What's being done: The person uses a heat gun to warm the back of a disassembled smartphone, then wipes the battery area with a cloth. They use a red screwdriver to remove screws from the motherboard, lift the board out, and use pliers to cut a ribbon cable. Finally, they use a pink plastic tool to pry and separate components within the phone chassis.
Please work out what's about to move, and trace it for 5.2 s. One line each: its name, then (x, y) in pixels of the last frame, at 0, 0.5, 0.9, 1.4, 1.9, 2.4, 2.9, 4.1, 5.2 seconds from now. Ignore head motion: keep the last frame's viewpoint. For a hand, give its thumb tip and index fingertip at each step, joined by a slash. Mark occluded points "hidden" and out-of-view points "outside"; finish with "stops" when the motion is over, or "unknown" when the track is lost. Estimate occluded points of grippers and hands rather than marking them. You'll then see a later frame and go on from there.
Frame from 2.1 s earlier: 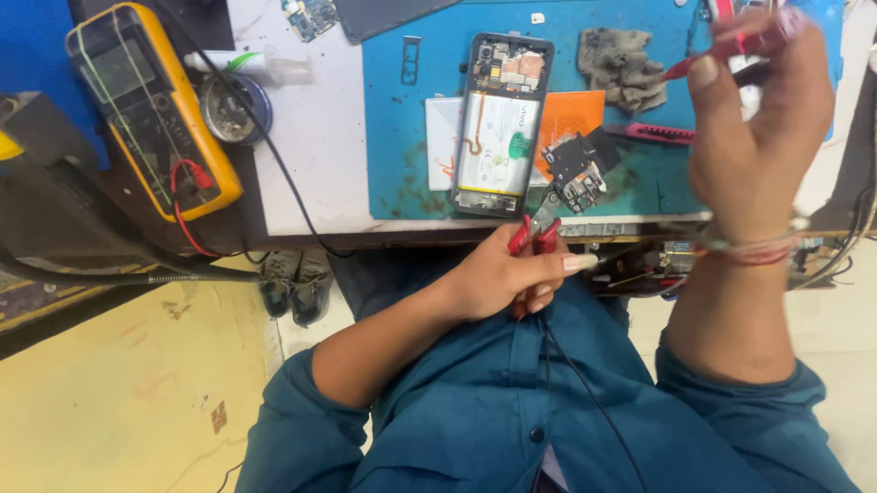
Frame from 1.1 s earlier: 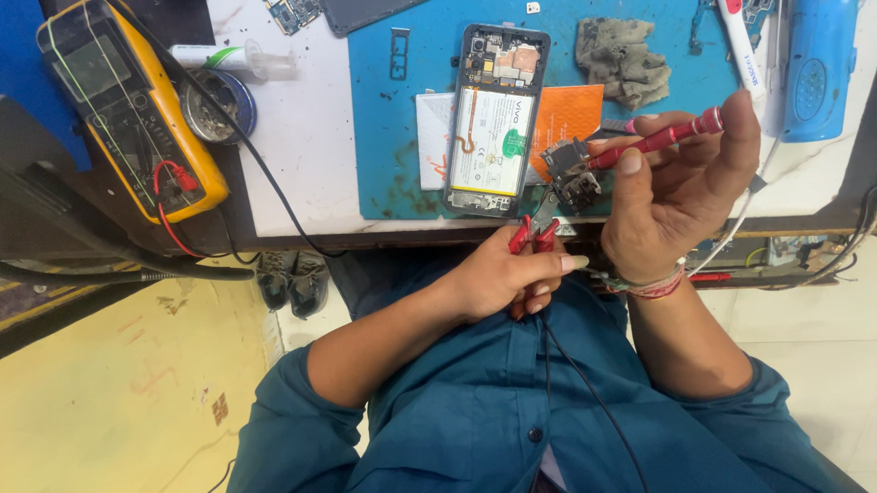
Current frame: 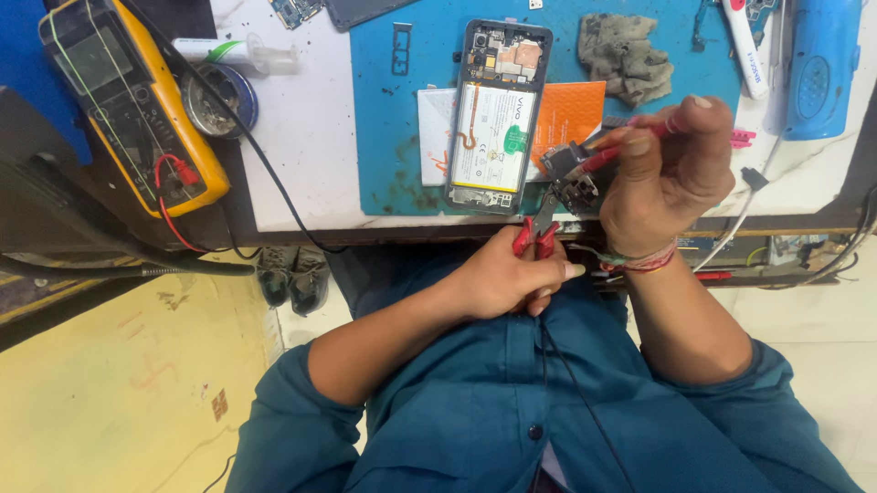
red precision screwdriver: (628, 145) (603, 141) (727, 114) (621, 218) (653, 232) (672, 238) (686, 221) (689, 212) (684, 211)
red-handled cutting pliers: (537, 233) (534, 234) (540, 228) (553, 232) (578, 243) (578, 250) (586, 241) stops
black motherboard cover plate: (569, 175) (562, 178) (580, 165) (583, 163) (614, 163) (616, 166) (621, 162) (616, 156) (614, 155)
left hand: (577, 268)/(545, 284) (574, 269)/(547, 283) (574, 262)/(549, 275) (581, 271)/(582, 276) (588, 261)/(626, 257) (594, 275)/(623, 267) (599, 265)/(628, 252) (596, 259)/(623, 248) (597, 256)/(625, 244)
right hand: (633, 127)/(678, 101) (624, 133)/(645, 101) (697, 152)/(755, 110) (591, 182)/(596, 168) (622, 189)/(631, 177) (627, 183)/(642, 180) (637, 174)/(649, 167) (637, 171)/(647, 162) (633, 175)/(643, 163)

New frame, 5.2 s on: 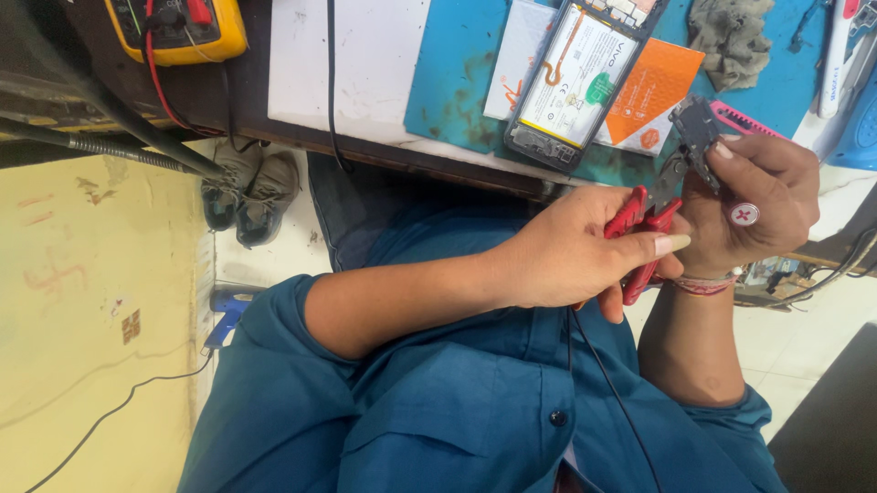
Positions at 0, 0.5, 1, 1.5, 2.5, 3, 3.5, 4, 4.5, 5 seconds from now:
red precision screwdriver: (744, 214) (742, 212) (733, 209) (824, 151) (765, 142) (735, 143) (736, 134) (753, 136) (754, 131) (867, 120)
red-handled cutting pliers: (648, 216) (646, 215) (631, 194) (603, 195) (604, 201) (606, 202) (606, 203) (607, 203) (604, 201) (613, 195)
black motherboard cover plate: (697, 138) (698, 138) (689, 133) (674, 128) (674, 131) (674, 134) (670, 134) (673, 134) (674, 131) (693, 126)
left hand: (661, 239)/(681, 234) (663, 239)/(676, 238) (665, 201)/(647, 240) (642, 199)/(606, 242) (637, 211)/(610, 238) (633, 213)/(608, 238) (634, 211)/(604, 244) (631, 212)/(614, 232) (636, 210)/(605, 241) (654, 196)/(612, 246)
right hand: (697, 168)/(719, 155) (697, 152)/(717, 152) (689, 162)/(712, 152) (804, 163)/outside (740, 152)/(844, 128) (695, 153)/(755, 135) (728, 139)/(765, 119) (750, 151)/(793, 120) (735, 151)/(820, 120) (844, 134)/outside

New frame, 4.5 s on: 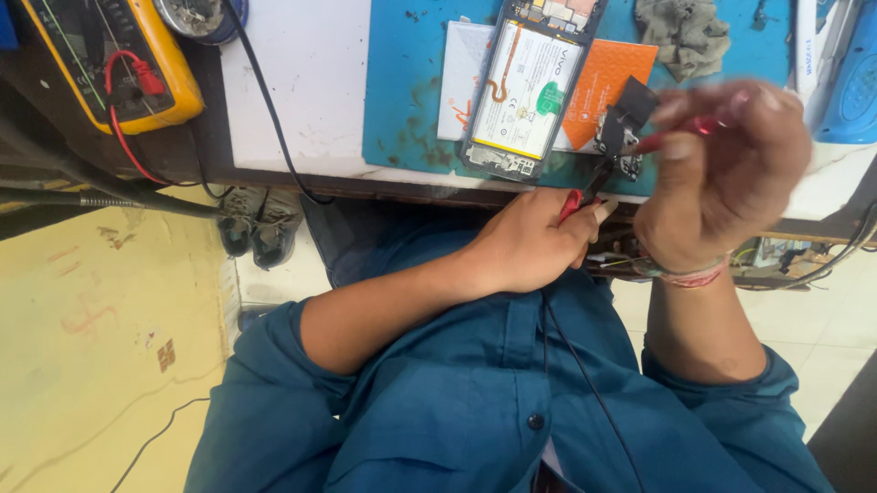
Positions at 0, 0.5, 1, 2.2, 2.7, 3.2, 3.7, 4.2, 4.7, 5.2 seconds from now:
red precision screwdriver: (685, 130) (813, 101) (828, 99) outside (817, 27) stops
red-handled cutting pliers: (575, 203) (578, 198) hidden (326, 44) stops
opened smartphone with exposed battery: (532, 81) (532, 81) (532, 81) (532, 81) (562, 65) (550, 83) (494, 205) (533, 223) (542, 232) (533, 230)
left hand: (607, 209)/(582, 241) (618, 195)/(584, 248) unknown
right hand: (689, 144)/(761, 108) (808, 111)/(876, 92) (828, 106)/outside (833, 30)/(856, 1) (544, 141)/(640, 53) (563, 135)/(617, 57) (535, 209)/(540, 169) (567, 190)/(572, 120) (580, 204)/(583, 146) (655, 170)/(670, 102)

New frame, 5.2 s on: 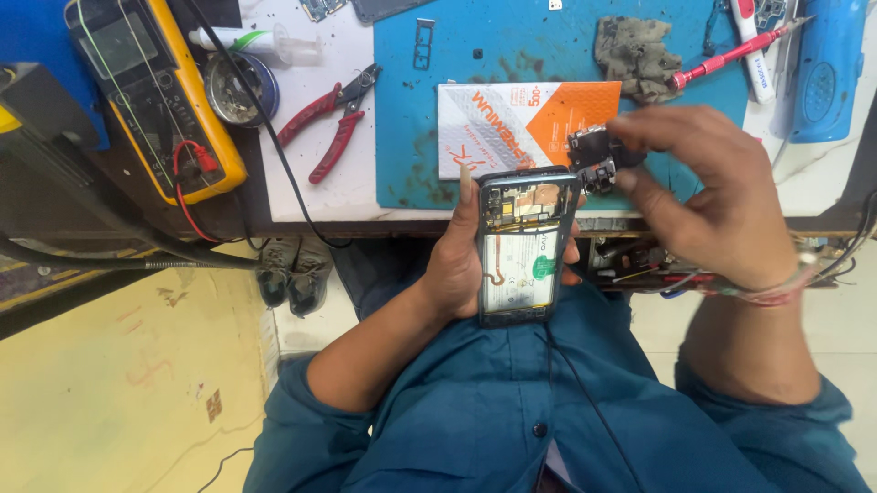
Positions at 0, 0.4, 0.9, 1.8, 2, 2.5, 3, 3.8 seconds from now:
black motherboard cover plate: (599, 156) (597, 155) (653, 108) (554, 182) (554, 187) (546, 191) (549, 196) (540, 212)
right hand: (617, 185)/(618, 127) (593, 186)/(620, 140) (692, 105)/(686, 89) (596, 162)/(590, 146) (594, 170)/(592, 155) (587, 175)/(582, 158) (597, 176)/(588, 164) (583, 194)/(577, 176)

